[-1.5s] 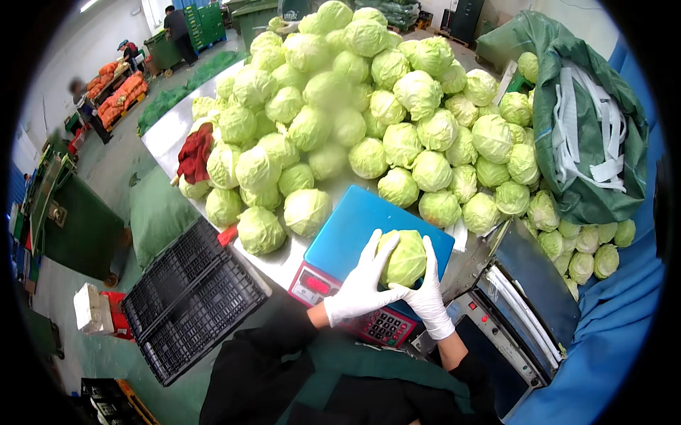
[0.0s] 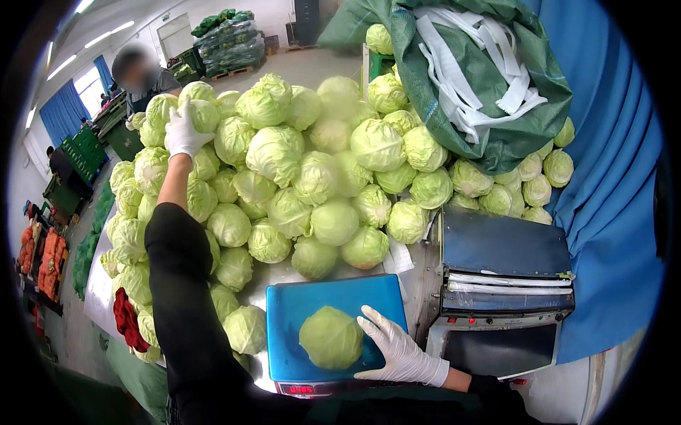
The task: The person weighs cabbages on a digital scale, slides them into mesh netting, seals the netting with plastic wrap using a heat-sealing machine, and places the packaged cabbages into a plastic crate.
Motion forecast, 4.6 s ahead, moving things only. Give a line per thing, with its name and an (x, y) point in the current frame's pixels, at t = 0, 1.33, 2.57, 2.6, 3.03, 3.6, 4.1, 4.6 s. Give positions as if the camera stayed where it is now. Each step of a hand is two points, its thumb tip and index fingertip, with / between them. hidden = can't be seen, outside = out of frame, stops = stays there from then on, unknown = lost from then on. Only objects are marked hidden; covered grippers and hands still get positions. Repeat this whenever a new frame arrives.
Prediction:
green cabbage: (163, 110) (163, 110) (184, 94) (193, 91) (251, 201) (380, 304) (389, 306) (376, 317)
pale green cabbage: (202, 115) (340, 125) (375, 143) stops
white foam mesh sleeve: hidden hidden hidden hidden hidden hidden (460, 87) (443, 357)
left hand: (209, 135)/(187, 97) (337, 129)/(329, 89) (194, 103)/(167, 96) (197, 97)/(172, 95) (245, 220)/(230, 190) (379, 331)/(367, 278) (396, 325)/(387, 271) (414, 335)/(405, 323)
right hand: (359, 374)/(360, 316) (359, 369)/(359, 315) (370, 353)/(382, 304) (373, 354)/(386, 305) (438, 220)/(448, 187) (435, 125)/(441, 108) (461, 96)/(459, 92) (438, 322)/(417, 310)

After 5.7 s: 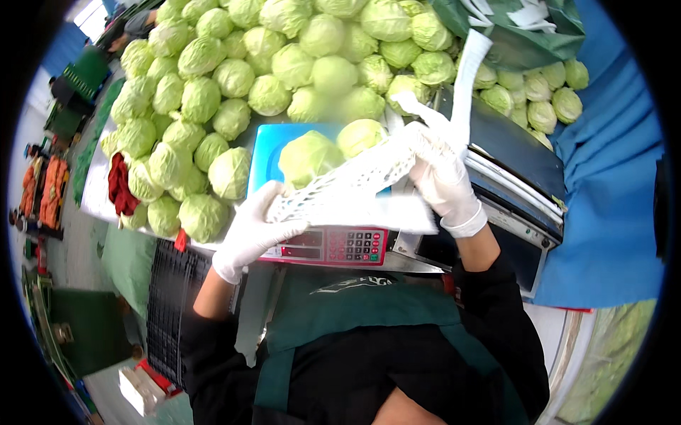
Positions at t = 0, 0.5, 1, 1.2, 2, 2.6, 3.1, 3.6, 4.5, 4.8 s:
green cabbage: (311, 160) (311, 160) (311, 160) (311, 160) (294, 162) (304, 151) (291, 154) (297, 159) (296, 160) (299, 155)
green cabbage: (363, 141) (363, 141) (363, 141) (363, 141) (355, 144) (359, 141) (352, 146) (358, 131) (355, 177) (355, 171)
white foam mesh sleeve: (356, 186) (336, 202) (342, 170) (333, 162) (324, 168) (331, 155) (321, 152) (325, 149) (324, 154) (326, 146)
left hand: (297, 214)/(288, 197) (272, 218)/(262, 218) (273, 165)/(279, 157) (275, 152)/(284, 145) (274, 159)/(291, 144) (290, 121)/(300, 111) (286, 123)/(302, 121) (267, 136)/(296, 129) (296, 171)/(286, 147) (279, 156)/(282, 138)
right hand: (402, 148)/(389, 141) (404, 160)/(397, 160) (412, 134)/(404, 131) (397, 121)/(391, 121) (380, 148)/(367, 124) (373, 146)/(370, 120) (364, 125)/(350, 126) (374, 111)/(344, 124) (380, 187)/(342, 221) (364, 176)/(372, 159)

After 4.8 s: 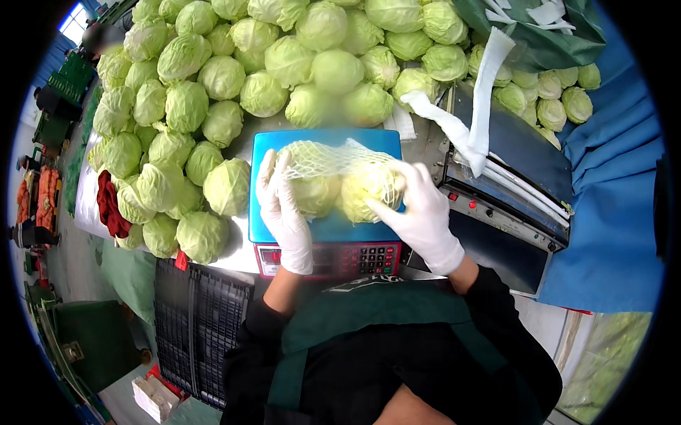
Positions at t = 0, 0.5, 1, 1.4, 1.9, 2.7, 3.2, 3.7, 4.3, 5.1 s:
green cabbage: (310, 178) (310, 176) (309, 170) (308, 152) (309, 157) (310, 145) (306, 143) (301, 149) (328, 158) (365, 168)
green cabbage: (371, 190) (372, 171) (373, 171) (368, 157) (372, 156) (366, 156) (366, 144) (359, 141) (374, 135) (426, 130)
white foam mesh sleeve: (338, 165) (331, 162) (330, 156) (327, 141) (333, 148) (335, 143) (335, 139) (319, 150) (339, 155) (385, 153)
white foam mesh sleeve: (483, 98) (483, 98) (483, 98) (483, 98) (483, 98) (487, 79) (403, 50) (378, 71) stops
twisted white foam mesh sleeve: (442, 120) (442, 120) (442, 120) (442, 120) (442, 120) (436, 117) (417, 105) (399, 94) stops
left hand: (285, 179)/(286, 155) (332, 196)/(287, 151) (323, 193)/(279, 152) (327, 173)/(290, 142) (301, 172)/(298, 171) (354, 183)/(359, 133) (348, 167)/(359, 136) (288, 145)/(276, 104) (312, 176)/(298, 133) (358, 197)/(322, 137)
right hand: (381, 197)/(391, 179) (393, 140)/(382, 145) (369, 204)/(374, 136) (353, 166)/(381, 120) (351, 165)/(382, 121) (446, 147)/(475, 101) (410, 110)/(412, 88) (347, 166)/(365, 108) (378, 152)/(381, 96) (408, 153)/(444, 102)

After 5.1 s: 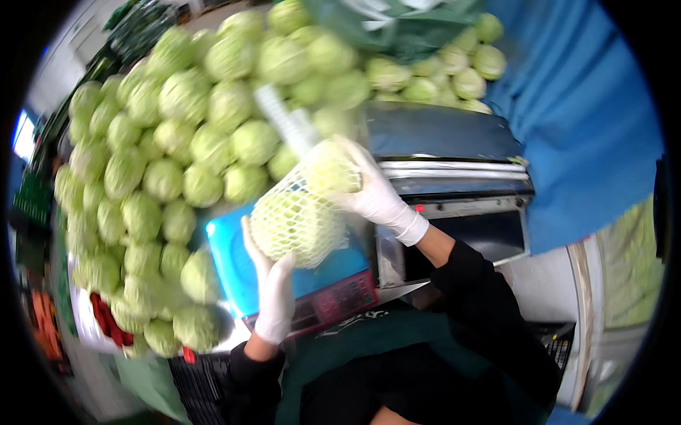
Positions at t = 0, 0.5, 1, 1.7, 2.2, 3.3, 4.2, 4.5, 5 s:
green cabbage: (296, 226) (441, 138) (449, 141) (469, 138) (473, 134) (473, 134) (471, 138) (466, 137) (490, 259)
green cabbage: (332, 170) (460, 104) (464, 105) (466, 100) (465, 101) (465, 101) (467, 102) (461, 102) (492, 203)
white foam mesh sleeve: (305, 207) (447, 127) (455, 127) (468, 125) (471, 122) (471, 122) (468, 125) (462, 125) (487, 231)
clear plastic wrap: hidden hidden hidden (466, 171) (473, 170) (527, 162) (467, 130) (461, 129) (479, 227)
left hand: (293, 256)/(250, 215) (451, 161)/(424, 104) (445, 159)/(445, 108) (464, 146)/(457, 100) (384, 172)/(371, 166) (454, 144)/(451, 193) (435, 157)/(440, 93) (441, 154)/(440, 90) (465, 227)/(458, 212)
right hand: (328, 196)/(340, 136) (453, 118)/(452, 87) (478, 99)/(461, 91) (470, 96)/(455, 89) (518, 167)/(520, 171) (592, 201)/(588, 216) (484, 161)/(480, 103) (465, 139)/(465, 90) (508, 228)/(489, 232)

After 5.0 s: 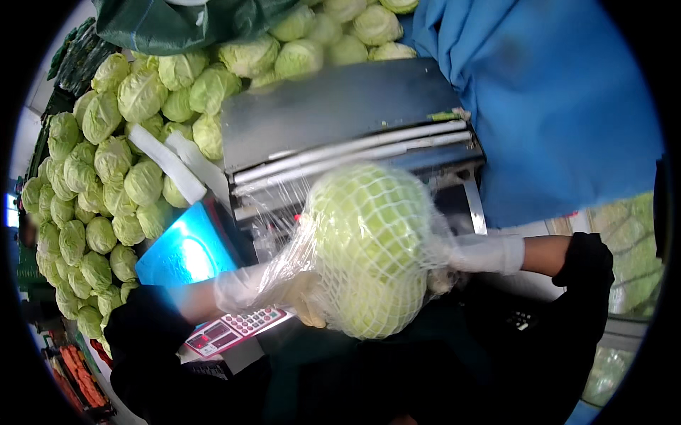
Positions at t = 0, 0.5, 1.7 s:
green cabbage: (372, 295) (357, 308) (343, 311)
green cabbage: (369, 218) (347, 242) (340, 263)
white foam mesh sleeve: (370, 255) (351, 274) (344, 286)
clear plastic wrap: (356, 250) (359, 273) (339, 285)
left hand: (321, 260)/(341, 221) (256, 257)/(283, 261) (235, 265)/(234, 286)
right hand: (415, 242)/(399, 237) (442, 249)/(437, 231) (458, 234)/(463, 251)

